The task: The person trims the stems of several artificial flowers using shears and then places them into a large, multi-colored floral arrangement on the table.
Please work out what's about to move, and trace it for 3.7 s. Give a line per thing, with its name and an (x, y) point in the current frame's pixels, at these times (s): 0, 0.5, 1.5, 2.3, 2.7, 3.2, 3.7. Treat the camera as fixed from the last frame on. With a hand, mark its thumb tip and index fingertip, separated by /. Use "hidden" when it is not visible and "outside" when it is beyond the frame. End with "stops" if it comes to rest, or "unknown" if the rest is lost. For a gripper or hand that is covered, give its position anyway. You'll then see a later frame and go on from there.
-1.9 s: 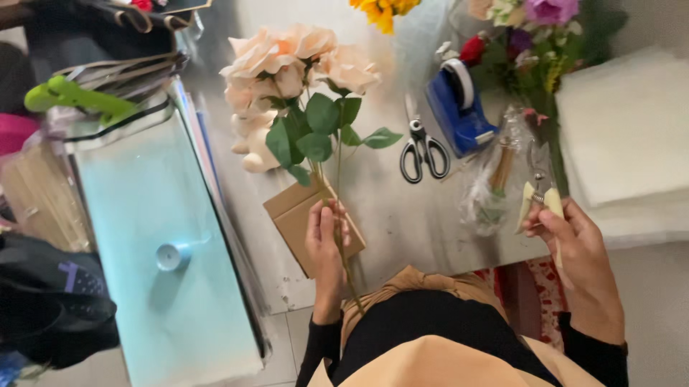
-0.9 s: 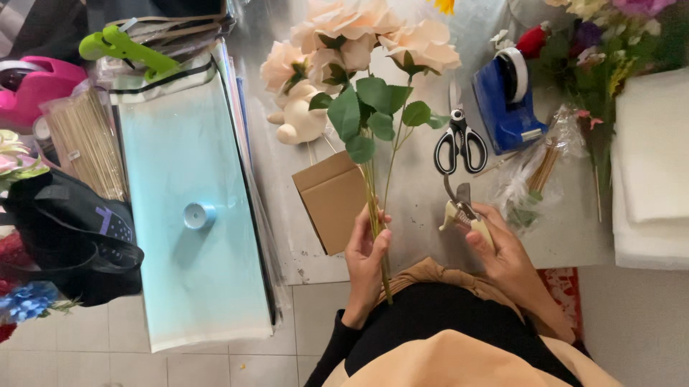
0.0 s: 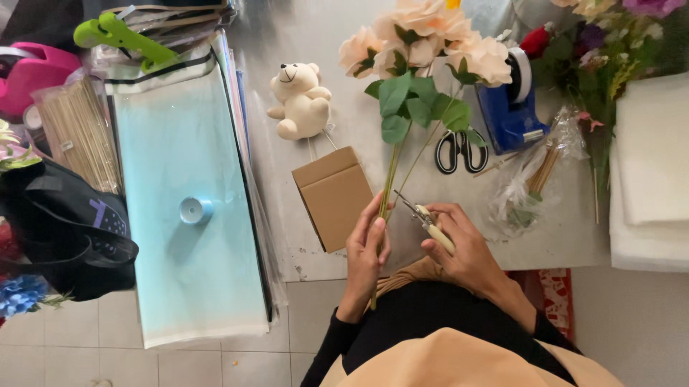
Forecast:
peach rose bunch: (418, 86) (419, 87) (439, 99) (419, 104) (418, 103) (411, 95) (337, 49)
cream-handled pruning shears: (427, 221) (416, 224) (408, 236) (400, 230) (401, 229) (402, 221) (432, 212)
single peach rose stem: (461, 95) (457, 82) (484, 113) (465, 120) (456, 131) (445, 137) (425, 132)
left hand: (381, 225)/(383, 199) (380, 219)/(385, 195) (375, 233)/(381, 208) (371, 231)/(375, 206) (371, 229)/(376, 206) (368, 224)/(372, 200) (328, 216)/(333, 193)
right hand: (421, 247)/(441, 245) (412, 253)/(433, 248) (407, 258)/(423, 254) (392, 246)/(393, 229) (393, 245)/(395, 227) (392, 232)/(401, 234) (423, 233)/(438, 199)

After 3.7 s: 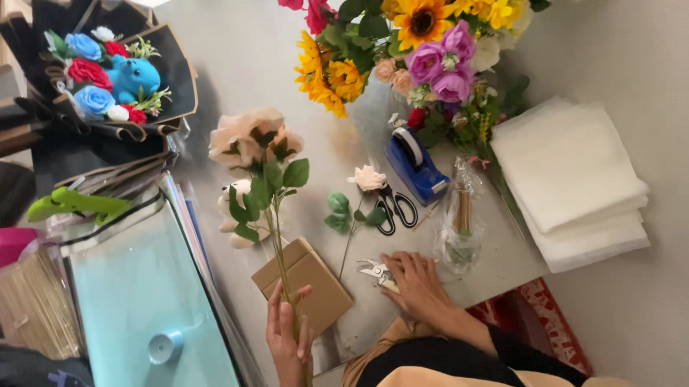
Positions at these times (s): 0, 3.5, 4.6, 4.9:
peach rose bunch: (258, 172) outside stops
cream-handled pruning shears: (383, 275) (403, 272) stops
left hand: (284, 311)/(286, 287) (320, 269)/(326, 256) (444, 39)/(476, 5) (431, 27)/(446, 7)
right hand: (383, 296)/(385, 261) outside outside (538, 51)/(580, 8)

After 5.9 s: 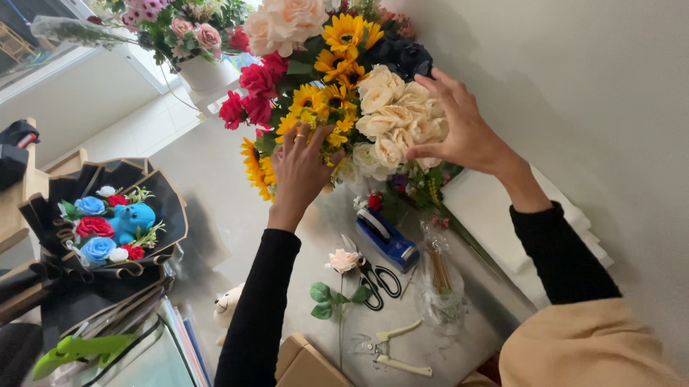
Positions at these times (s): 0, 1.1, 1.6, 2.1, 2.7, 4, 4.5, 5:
cream peony bunch: (401, 118) (386, 130) (385, 132) (410, 91) (553, 89) (302, 314) (295, 340) (278, 360)
single cream peony stem: hidden hidden hidden hidden hidden (352, 310) (341, 327) (330, 344)
left hand: (346, 160)/(332, 133) (345, 165)/(337, 142) (341, 176)/(338, 154) (341, 175)/(335, 149) (367, 188)/(348, 158) outside outside outside
right hand: (410, 163)/(417, 85) (388, 172)/(385, 130) (392, 171)/(384, 130) (417, 121)/(417, 80) (564, 107)/(613, 26) (371, 375)/(370, 381) outside/(360, 386) outside

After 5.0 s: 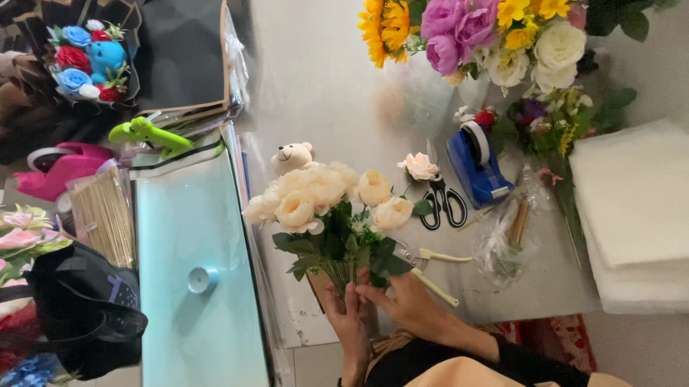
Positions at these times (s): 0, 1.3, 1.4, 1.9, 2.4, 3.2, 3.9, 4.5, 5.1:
cream peony bunch: (334, 226) (385, 208) (387, 208) (373, 208) (340, 213) (347, 195) (354, 187) (369, 184) (366, 191)
single cream peony stem: (390, 236) (442, 226) (443, 227) (433, 226) (419, 222) (454, 223) (470, 219) (473, 219) (462, 219)
left hand: (350, 293)/(344, 283) (383, 284)/(378, 288) (388, 286)/(375, 283) (376, 282)/(372, 277) (368, 285)/(364, 283) (373, 287)/(375, 295) (374, 287)/(377, 287) (380, 288)/(382, 291) (368, 294)/(373, 297)
right hand: (361, 294)/(383, 306) (399, 268)/(397, 275) (398, 267)/(396, 276) (394, 266)/(391, 268) (404, 260)/(391, 262) (413, 257)/(405, 253) (430, 246)/(422, 243) (435, 249)/(427, 245) (440, 238)/(432, 230)

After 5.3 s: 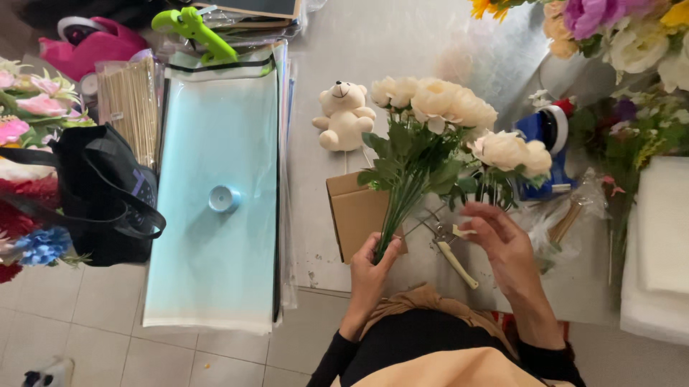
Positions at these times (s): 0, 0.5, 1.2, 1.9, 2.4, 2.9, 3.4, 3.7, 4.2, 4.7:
cream-handled pruning shears: (447, 239) (450, 236) (461, 235) (460, 236) (424, 229) (403, 228) (402, 230) (403, 235) (402, 239) (396, 239)
cream peony bunch: (422, 145) (336, 131) (361, 123) (374, 101) (385, 94) (405, 104) (425, 115) (424, 114) (429, 120) (422, 119)
single cream peony stem: (501, 174) (419, 133) (455, 149) (459, 110) (466, 100) (495, 124) (502, 138) (494, 127) (521, 151) (502, 147)
left hand: (402, 247)/(401, 248) (343, 232)/(347, 235) (349, 222)/(355, 230) (361, 209)/(369, 208) (356, 202)/(376, 189) (360, 200)/(387, 197) (368, 206)/(393, 209) (368, 208)/(392, 209) (370, 211)/(394, 212) (363, 209)/(388, 211)
right hand: (477, 225)/(472, 209) (438, 267)/(459, 253) (449, 251)/(469, 262) (449, 252)/(442, 241) (419, 249)/(416, 236) (398, 248)/(404, 246) (406, 250)/(412, 243) (398, 251)/(409, 254) (389, 254)/(399, 228) (390, 253)/(399, 228)

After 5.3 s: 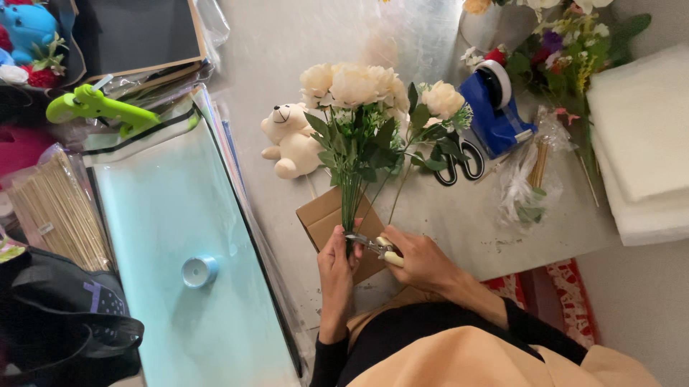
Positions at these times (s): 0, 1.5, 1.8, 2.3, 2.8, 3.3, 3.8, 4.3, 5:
cream-handled pruning shears: (382, 249) (464, 197) (453, 211) (438, 219) (432, 221) (429, 214) (429, 209) (443, 204) (481, 208)
cream peony bunch: (353, 129) (312, 108) (308, 120) (335, 136) (339, 133) (305, 128) (307, 123) (286, 124) (303, 127)
single cream peony stem: (431, 124) (459, 89) stops
left hand: (339, 234)/(364, 230) (355, 239)/(350, 223) (409, 286)/(372, 248) (425, 295)/(383, 262) (430, 296)/(390, 263) (414, 285)/(373, 260) (404, 272)/(368, 256) (380, 260)/(353, 247) (384, 265)/(357, 254)
right hand: (384, 266)/(384, 248) (452, 215)/(440, 213) (449, 239)/(441, 237) (440, 237)/(434, 245) (437, 234)/(427, 246) (430, 225)/(417, 238) (431, 219)/(417, 232) (444, 216)/(425, 227) (473, 218)/(463, 247)

